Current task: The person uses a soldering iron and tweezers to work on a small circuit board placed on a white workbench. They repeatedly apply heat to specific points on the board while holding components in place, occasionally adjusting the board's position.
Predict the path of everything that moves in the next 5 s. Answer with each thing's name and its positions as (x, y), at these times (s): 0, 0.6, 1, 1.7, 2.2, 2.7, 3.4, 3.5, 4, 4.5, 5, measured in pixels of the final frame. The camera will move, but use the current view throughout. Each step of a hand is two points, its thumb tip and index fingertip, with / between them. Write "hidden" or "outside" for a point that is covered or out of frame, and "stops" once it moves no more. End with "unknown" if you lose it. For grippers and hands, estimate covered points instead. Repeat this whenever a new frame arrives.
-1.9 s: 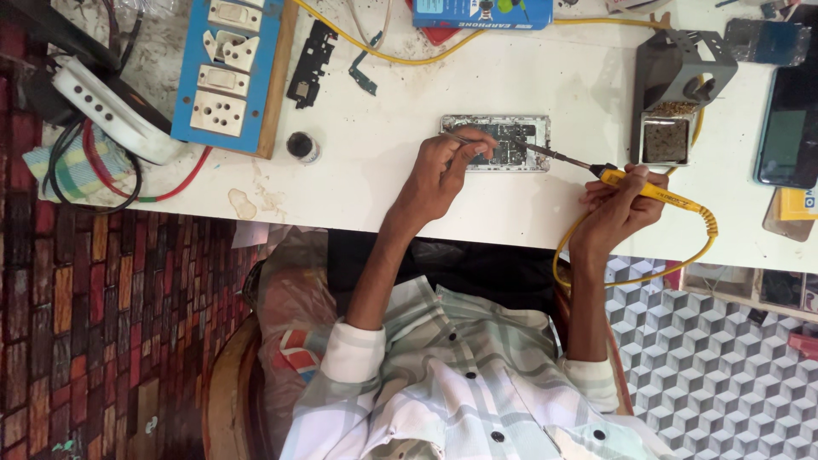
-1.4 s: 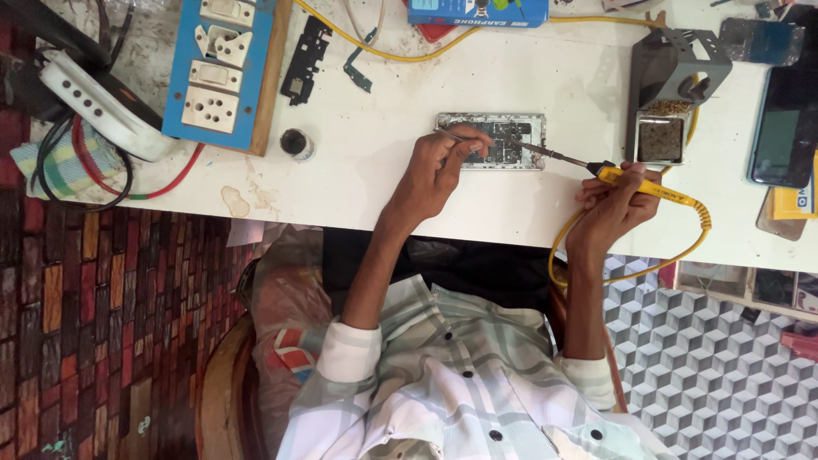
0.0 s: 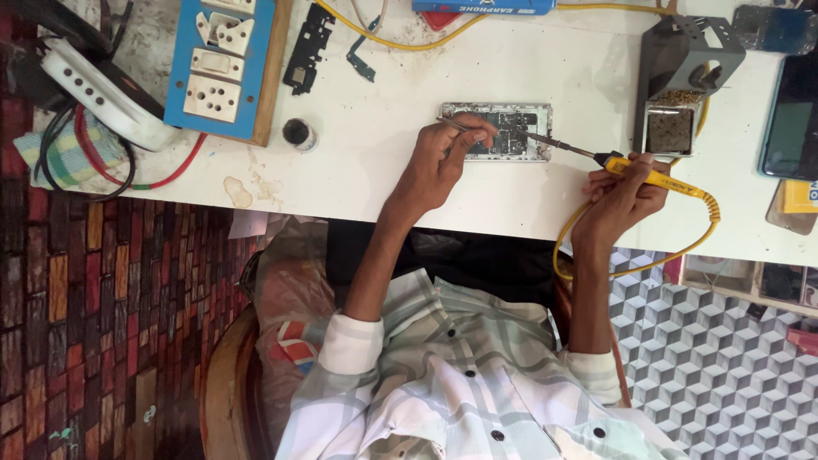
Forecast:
yellow soldering iron: (624, 169) (617, 167) (618, 170) (617, 170) (627, 168) (631, 170) (630, 176) (636, 177) (644, 187) (636, 182) (632, 181)
opened phone with circuit board: (496, 132) (496, 132) (496, 132) (496, 132) (496, 132) (496, 132) (501, 134) (501, 141) (501, 150) (507, 145) (507, 145)
right hand: (652, 157)/(629, 164) (644, 159)/(622, 162) (647, 159)/(623, 164) (643, 158)/(624, 164) (650, 155)/(628, 163) (655, 158)/(633, 164) (657, 164)/(633, 168) (666, 166)/(644, 165) (677, 188)/(650, 184) (659, 169)/(644, 179) (650, 160)/(640, 175)

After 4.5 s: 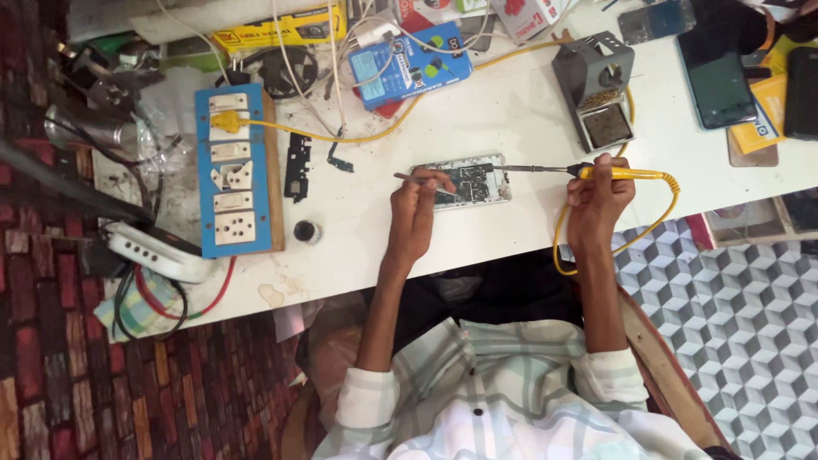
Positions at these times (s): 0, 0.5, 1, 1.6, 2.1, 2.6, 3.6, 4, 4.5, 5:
left hand: (433, 179)/(445, 183) (442, 176)/(452, 181) (438, 181)/(448, 182) (436, 181)/(449, 180) (441, 180)/(451, 178) (448, 181)/(455, 180) stops
right hand: (608, 156)/(602, 167) (595, 152)/(595, 166) stops

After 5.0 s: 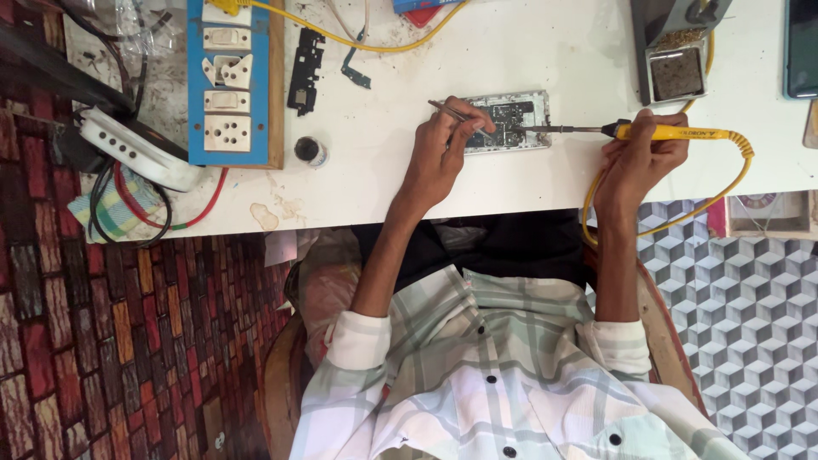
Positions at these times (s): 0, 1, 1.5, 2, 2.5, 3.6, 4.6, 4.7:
right hand: (648, 111)/(645, 128) (645, 105)/(641, 125) (634, 101)/(629, 118) (635, 102)/(633, 116) (640, 104)/(638, 120) stops

